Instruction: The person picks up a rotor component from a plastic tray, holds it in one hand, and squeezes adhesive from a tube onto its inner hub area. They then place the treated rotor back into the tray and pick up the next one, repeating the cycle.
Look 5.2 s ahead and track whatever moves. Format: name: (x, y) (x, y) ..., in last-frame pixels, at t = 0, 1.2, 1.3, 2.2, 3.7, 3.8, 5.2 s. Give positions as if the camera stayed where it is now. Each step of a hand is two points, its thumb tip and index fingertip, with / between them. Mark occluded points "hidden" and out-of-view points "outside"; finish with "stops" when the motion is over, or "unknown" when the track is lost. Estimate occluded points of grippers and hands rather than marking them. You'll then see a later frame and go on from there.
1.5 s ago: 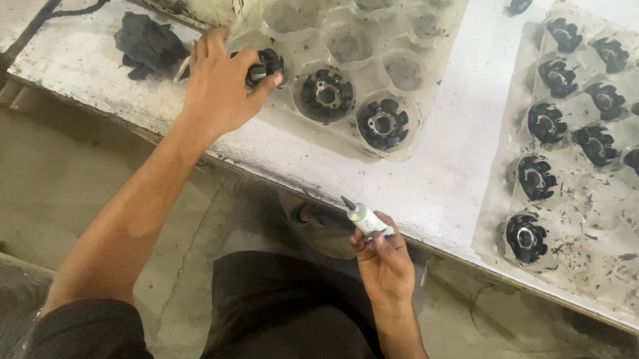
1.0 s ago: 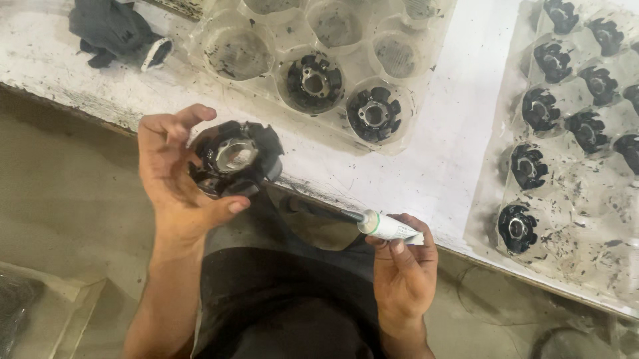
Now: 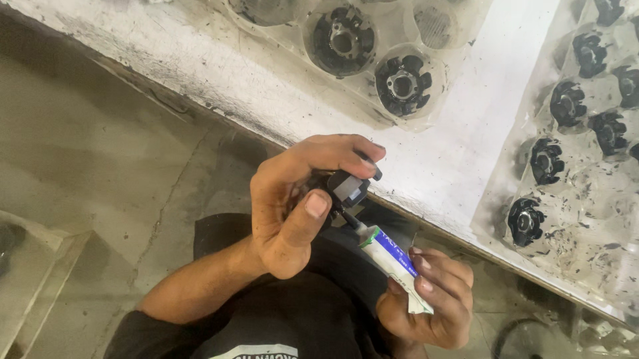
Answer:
white and blue adhesive tube: (388, 259) (391, 259) (393, 259) (397, 248) (433, 214) (429, 209) (399, 262)
black rotor with metal hub: (334, 191) (323, 177) (323, 175) (330, 177) hidden hidden hidden
black rotor with metal hub: (342, 42) (342, 42) (342, 42) (342, 42) (342, 42) (342, 42) (341, 193)
left hand: (320, 197)/(357, 173) (293, 156)/(329, 142) (287, 151)/(324, 136) (299, 154)/(336, 144) (350, 47)/(324, 41) (363, 69)/(336, 53) (352, 202)/(372, 169)
right hand: (396, 269)/(422, 278) (393, 270)/(422, 278) (397, 269)/(423, 277) (402, 262)/(430, 272) (454, 229)/(454, 208) (449, 230)/(449, 208) (402, 276)/(430, 284)

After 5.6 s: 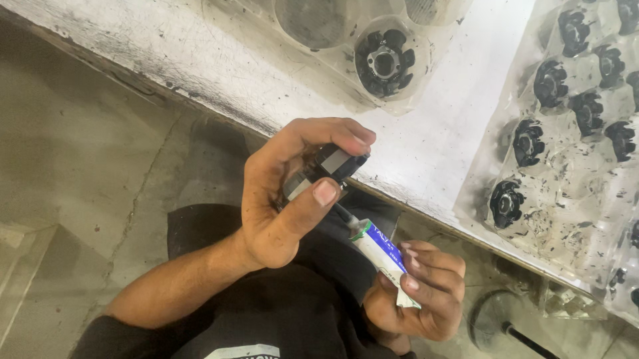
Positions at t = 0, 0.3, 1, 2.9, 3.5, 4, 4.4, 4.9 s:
white and blue adhesive tube: (380, 254) (379, 253) (398, 250) (450, 234) (462, 221) (417, 261) (406, 274) (402, 272)
black rotor with metal hub: (321, 175) (319, 169) (325, 170) hidden (321, 22) stops
black rotor with metal hub: (384, 63) (384, 63) (384, 63) (384, 63) (391, 160) (364, 177) (357, 209) (360, 190)
left hand: (329, 187)/(350, 149) (320, 181)/(338, 148) (285, 147)/(330, 126) (384, 61)/(370, 55) (398, 181)/(394, 115) (371, 202)/(391, 139) (383, 228)/(402, 183) (371, 199)/(389, 173)
right hand: (385, 266)/(408, 278) (386, 264)/(407, 278) (406, 265)/(432, 277) (469, 255)/(488, 243) (467, 242)/(483, 231) (423, 282)/(453, 285) (412, 284)/(441, 304) (407, 278)/(430, 300)

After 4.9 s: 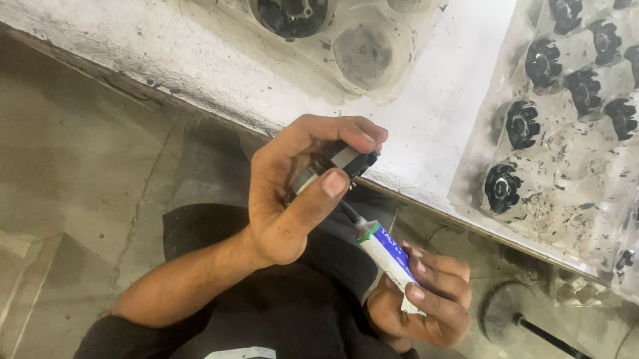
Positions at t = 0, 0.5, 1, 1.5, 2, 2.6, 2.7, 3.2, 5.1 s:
white and blue adhesive tube: (386, 257) (387, 258) (394, 244) (394, 241) (392, 228) (470, 205) (470, 201) (562, 147) hidden
black rotor with metal hub: (332, 172) (330, 173) (325, 169) (323, 165) (321, 157) (367, 32) (362, 48) outside outside
left hand: (337, 177)/(357, 151) (305, 151)/(340, 133) (284, 140)/(331, 122) (284, 133)/(330, 120) (279, 119)/(336, 115) outside (388, 6)/(395, 16) (299, 5)/outside outside
right hand: (391, 262)/(415, 284) (393, 266)/(418, 284) (407, 254)/(432, 273) (403, 251)/(426, 268) (400, 242)/(426, 254) (474, 222)/(469, 202) (463, 223)/(458, 201) (522, 153)/(529, 133) unknown

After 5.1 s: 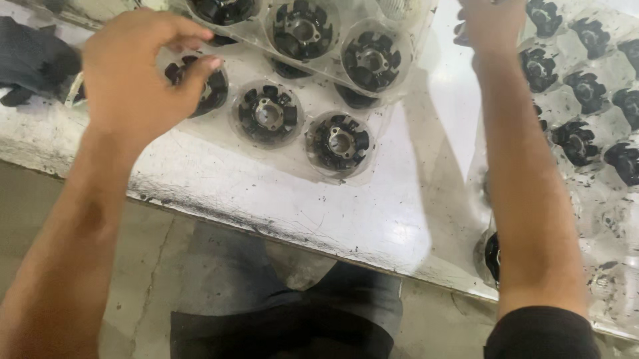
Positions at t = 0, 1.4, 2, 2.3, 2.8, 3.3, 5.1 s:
white and blue adhesive tube: hidden (350, 329) (335, 323) (334, 321) (329, 322) (337, 319) (367, 295)
black rotor with metal hub: (198, 85) (180, 316) (180, 314) (191, 301) (186, 288) (203, 270) hidden
left hand: (224, 71)/(213, 51) (154, 332)/(206, 251) (196, 323)/(220, 273) (205, 305)/(230, 260) (194, 289)/(222, 253) (163, 246)/(214, 215) (260, 118)/(253, 113)

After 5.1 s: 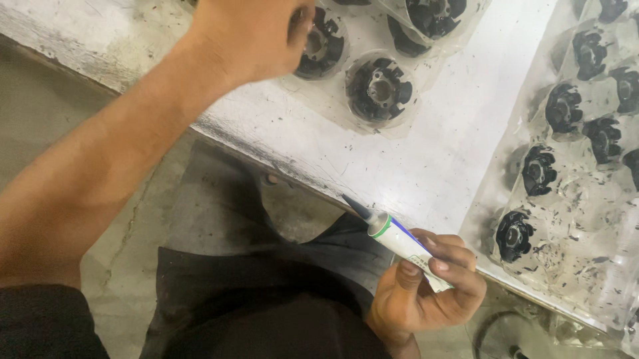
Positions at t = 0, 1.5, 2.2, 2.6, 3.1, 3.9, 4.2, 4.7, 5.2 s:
white and blue adhesive tube: (403, 243) (377, 260) (378, 259) (390, 253) (387, 251) (413, 250) (412, 257) (439, 258) (456, 247)
black rotor with metal hub: (316, 43) (305, 202) (313, 180) (302, 175) (310, 178) (297, 108) (313, 40) (306, 41) (306, 41)
black rotor with metal hub: (379, 89) (379, 89) (379, 89) (379, 89) (379, 89) (379, 89) (379, 89) (379, 89) (361, 171)
left hand: (305, 40)/(295, 33) (304, 209)/(336, 168) (291, 178)/(323, 157) (260, 157)/(303, 125) (273, 157)/(316, 138) (253, 70)/(305, 71) (304, 21)/(294, 29) (383, 118)/(375, 96) (374, 210)/(373, 154)
right hand: (410, 257)/(434, 265) (380, 264)/(407, 289) (386, 261)/(408, 288) (397, 256)/(423, 277) (392, 252)/(414, 276) (419, 257)/(448, 274) (422, 273)/(452, 283) (450, 274)/(475, 284) (455, 261)/(479, 271)

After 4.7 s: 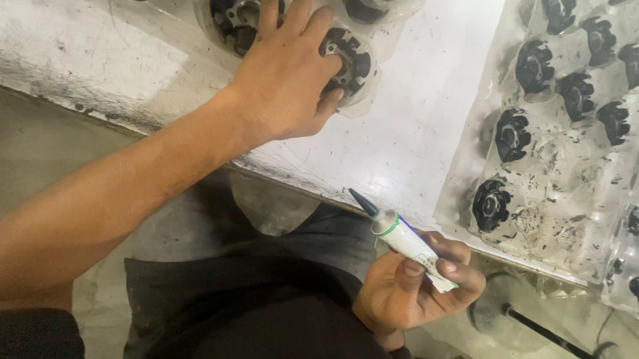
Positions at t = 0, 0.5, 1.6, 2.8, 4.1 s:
white and blue adhesive tube: (407, 242) (425, 228) (362, 242) (375, 266) (389, 264)
black rotor with metal hub: (339, 63) (312, 158) (278, 167) (324, 195) (306, 183)
left hand: (338, 95)/(326, 71) (319, 203)/(313, 139) (297, 157)/(288, 124) (347, 218)/(360, 167) (271, 160)/(313, 124)
right hand: (419, 258)/(446, 266) (424, 244)/(450, 251) (366, 254)/(394, 262) (371, 278)/(405, 291) (393, 267)/(426, 286)

